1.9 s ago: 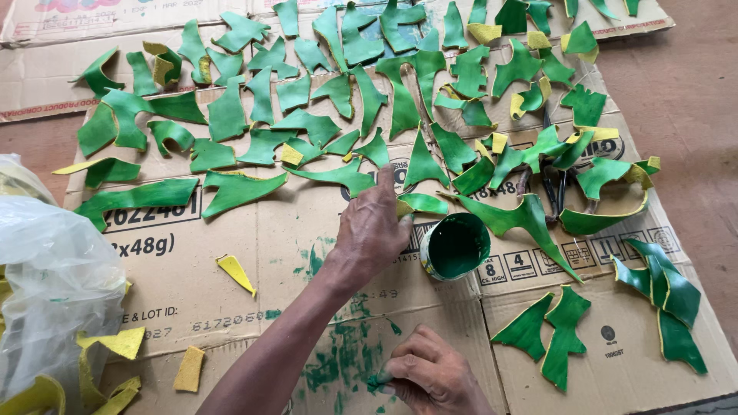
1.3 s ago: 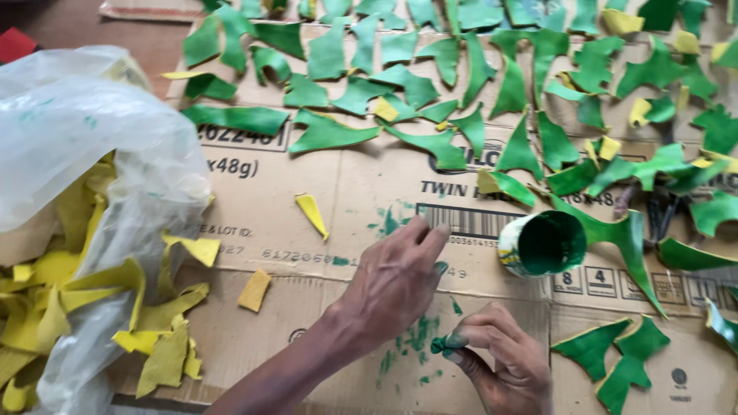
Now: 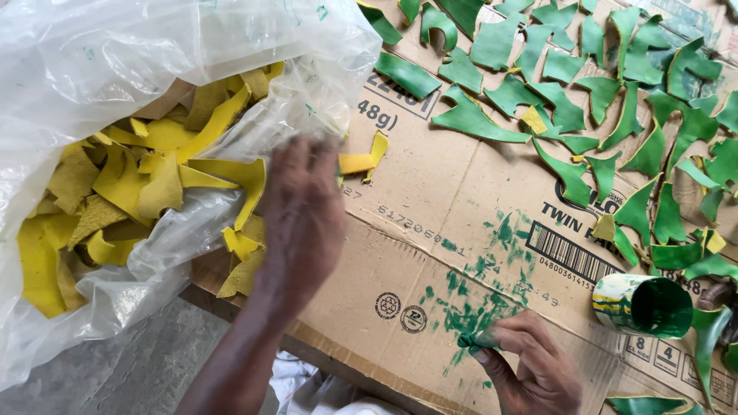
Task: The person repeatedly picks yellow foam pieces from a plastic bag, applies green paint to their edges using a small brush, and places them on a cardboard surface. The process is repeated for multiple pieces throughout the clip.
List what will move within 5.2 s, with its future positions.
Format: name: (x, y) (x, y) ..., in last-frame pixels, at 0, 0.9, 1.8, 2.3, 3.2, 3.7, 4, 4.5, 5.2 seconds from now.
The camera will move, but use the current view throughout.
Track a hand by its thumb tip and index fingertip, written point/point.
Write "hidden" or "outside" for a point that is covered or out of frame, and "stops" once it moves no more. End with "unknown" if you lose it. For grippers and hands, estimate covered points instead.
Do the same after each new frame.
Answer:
green paint dauber: (470, 340) (464, 327) (385, 305) (422, 306) (463, 316) (532, 343) (600, 361) stops
jagged foam piece: hidden hidden hidden hidden hidden (392, 286) (545, 298) (534, 312) (529, 306)
Y-shaped yellow foam piece: (246, 181) (246, 181) (246, 181) (324, 191) (347, 196) stops
rough yellow foam piece: hidden (286, 227) (297, 221) (347, 244) (363, 225) (419, 201) stops
triangular yellow foam piece with tail: hidden (295, 146) (317, 146) stops
left hand: (325, 174)/(332, 140) (254, 176)/(254, 153) (301, 263)/(267, 214) (321, 219)/(338, 185) (351, 282)/(336, 243) (360, 298)/(384, 246) (512, 286)/(531, 248) (521, 335)/(526, 271) (595, 231)/(583, 175)
right hand: (473, 350)/(486, 335) (470, 336)/(482, 323) (390, 311)/(396, 299) (427, 311)/(439, 293) (467, 321)/(483, 309) (535, 351)/(555, 337) (596, 364)/(628, 359) (598, 358)/(625, 353) (597, 365)/(624, 358)

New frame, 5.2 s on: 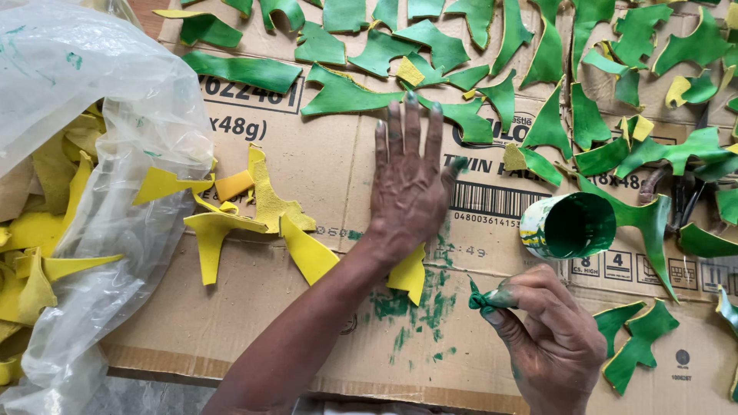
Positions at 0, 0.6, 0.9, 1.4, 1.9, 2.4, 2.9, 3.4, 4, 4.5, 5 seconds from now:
green paint dauber: (480, 301) (446, 305) (452, 301) (531, 212) (536, 213) (541, 213) (549, 211) (559, 210) (409, 258) (405, 227) (404, 213)
jagged foam piece: (408, 274) (397, 263) (415, 274) (399, 256) (400, 265) (399, 245) (404, 259) (410, 245) (406, 248) (397, 255) (397, 256)
left hand: (462, 164)/(431, 109) (381, 235)/(399, 208) (383, 262)/(410, 224) (378, 230)/(385, 199) (385, 239)/(400, 213) (367, 246)/(365, 228) (372, 288)/(366, 263) (400, 301)/(403, 243) (382, 272)/(384, 258) (379, 280)/(379, 260) (378, 282)/(377, 260)
right hand: (481, 308)/(500, 295) (452, 313)/(464, 298) (462, 317)/(472, 298) (550, 222)/(538, 206) (544, 218)/(525, 212) (556, 219)/(550, 208) (544, 222)/(527, 211) (576, 218)/(571, 204) (414, 264)/(419, 254) (408, 233)/(410, 224) (408, 217)/(414, 210)

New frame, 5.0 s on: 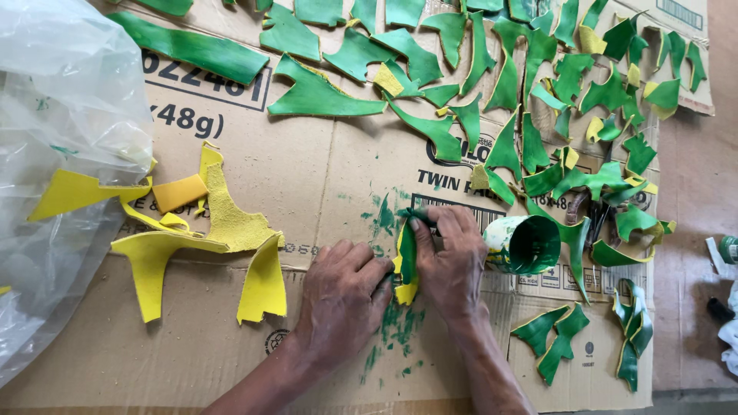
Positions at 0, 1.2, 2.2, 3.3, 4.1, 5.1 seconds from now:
green paint dauber: (412, 216) (439, 237) (410, 298) (409, 304) (411, 248) (433, 276)
left hand: (389, 288)/(389, 265) (395, 285)/(389, 274) (396, 284)/(390, 270) (394, 287)/(388, 273) (397, 291)/(384, 279) (395, 285)/(389, 262)
right hand: (416, 220)/(423, 214) (433, 247)/(440, 242) (415, 306)/(419, 293) (415, 312)/(418, 301) (416, 250)/(419, 240) (434, 283)/(441, 274)

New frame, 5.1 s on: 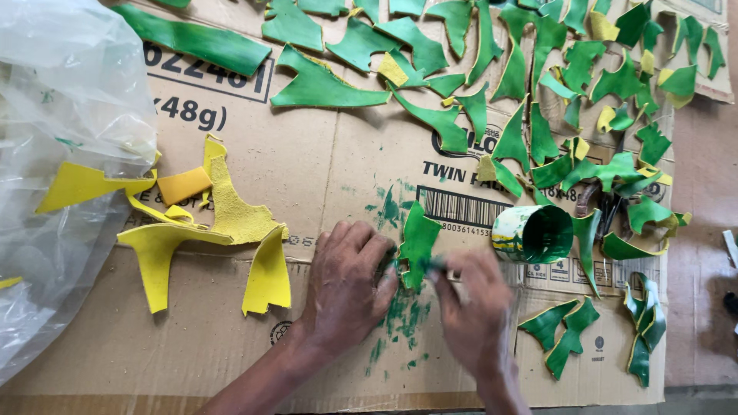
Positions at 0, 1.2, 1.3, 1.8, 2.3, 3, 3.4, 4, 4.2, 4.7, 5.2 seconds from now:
green paint dauber: (432, 266) (427, 249) (439, 236) (429, 208) (410, 262) (412, 262) (437, 145) (455, 294) (458, 294) (459, 295) (449, 298)
jagged foam piece: (416, 244) (414, 245) (415, 245) (412, 246) (411, 240) (413, 237) (410, 240) (426, 213) (432, 205) (431, 128) (418, 131)
left hand: (394, 274)/(389, 252) (395, 277)/(386, 262) (395, 277)/(387, 263) (395, 277)/(387, 260) (393, 277)/(382, 265) (391, 274)/(381, 262) (390, 273)/(379, 255) (406, 253)/(416, 179) (387, 215)/(445, 164) (388, 138)/(449, 82) (386, 290)/(419, 253)
right hand: (433, 273)/(440, 264) (425, 257)/(432, 249) (440, 250)/(449, 242) (435, 211)/(440, 205) (419, 268)/(420, 257) (419, 267)/(423, 257) (437, 154)/(445, 145) (455, 303)/(465, 293) (457, 303)/(469, 292) (460, 302)/(472, 293) (452, 306)/(464, 294)

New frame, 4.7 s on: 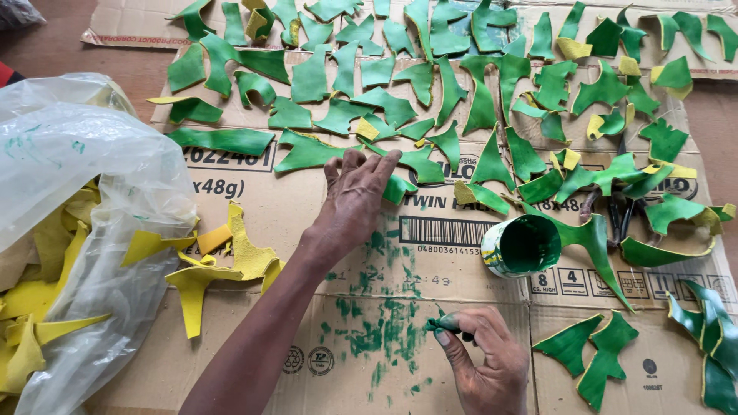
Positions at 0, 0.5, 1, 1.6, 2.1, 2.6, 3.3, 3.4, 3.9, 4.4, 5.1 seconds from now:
green paint dauber: (436, 325) (429, 329) (399, 335) (455, 332) (460, 326) (449, 327) (441, 326) (441, 327) (449, 335) (449, 335) (508, 239)
tapered foam piece: (272, 274) (272, 274) (297, 302) (360, 261) (362, 279) (364, 298) (367, 285) (367, 285) (351, 271) (379, 283) (387, 301)
left hand: (362, 201)/(396, 151) (350, 316)/(370, 281) (288, 302)/(285, 282) (394, 348)/(371, 290) (414, 269)/(390, 220) (380, 245)/(393, 211) (362, 286)/(377, 260) (363, 304)/(369, 262) (347, 335)/(346, 247) (351, 298)/(342, 285) (369, 311)/(376, 282)
right hand: (439, 333)/(448, 322) (433, 337)/(441, 324) (402, 340)/(410, 329) (459, 339)/(469, 327) (468, 334)/(475, 321) (454, 334)/(466, 320) (446, 333)/(456, 321) (446, 335)/(458, 321) (455, 338)/(466, 328) (453, 343)/(464, 329) (518, 240)/(515, 229)

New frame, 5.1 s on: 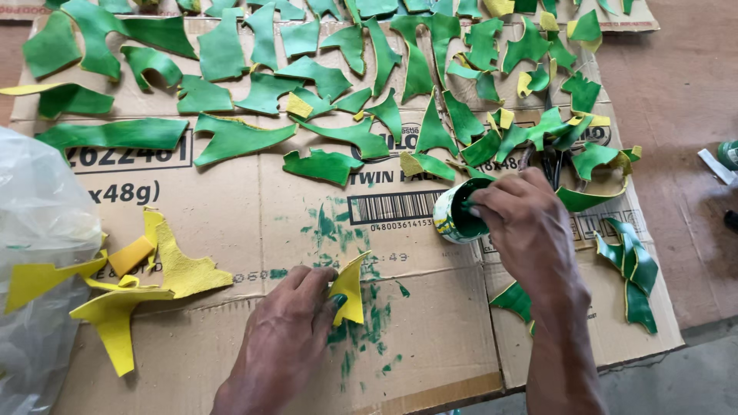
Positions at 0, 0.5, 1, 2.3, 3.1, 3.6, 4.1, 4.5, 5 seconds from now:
green paint dauber: (467, 206) (465, 205) hidden (403, 278) (348, 241) (343, 254) (337, 299) (349, 299) (368, 323)
tapered foam piece: (349, 289) (347, 278) (348, 275) (347, 284) (339, 297) (337, 302) (335, 300) (341, 302) (349, 305)
left hand: (331, 304)/(333, 270) (339, 315)/(345, 271) (341, 313)/(341, 263) (346, 324)/(337, 265) (321, 346)/(319, 326) (320, 351)/(320, 337) (323, 348)/(320, 331) stops
right hand: (476, 206)/(473, 195) (475, 205)/(473, 195) (467, 204)/(460, 198) (408, 285)/(409, 275) (350, 249)/(354, 238) (348, 263)/(351, 254) (345, 307)/(340, 295) (360, 306)/(348, 297) (379, 324)/(368, 312)

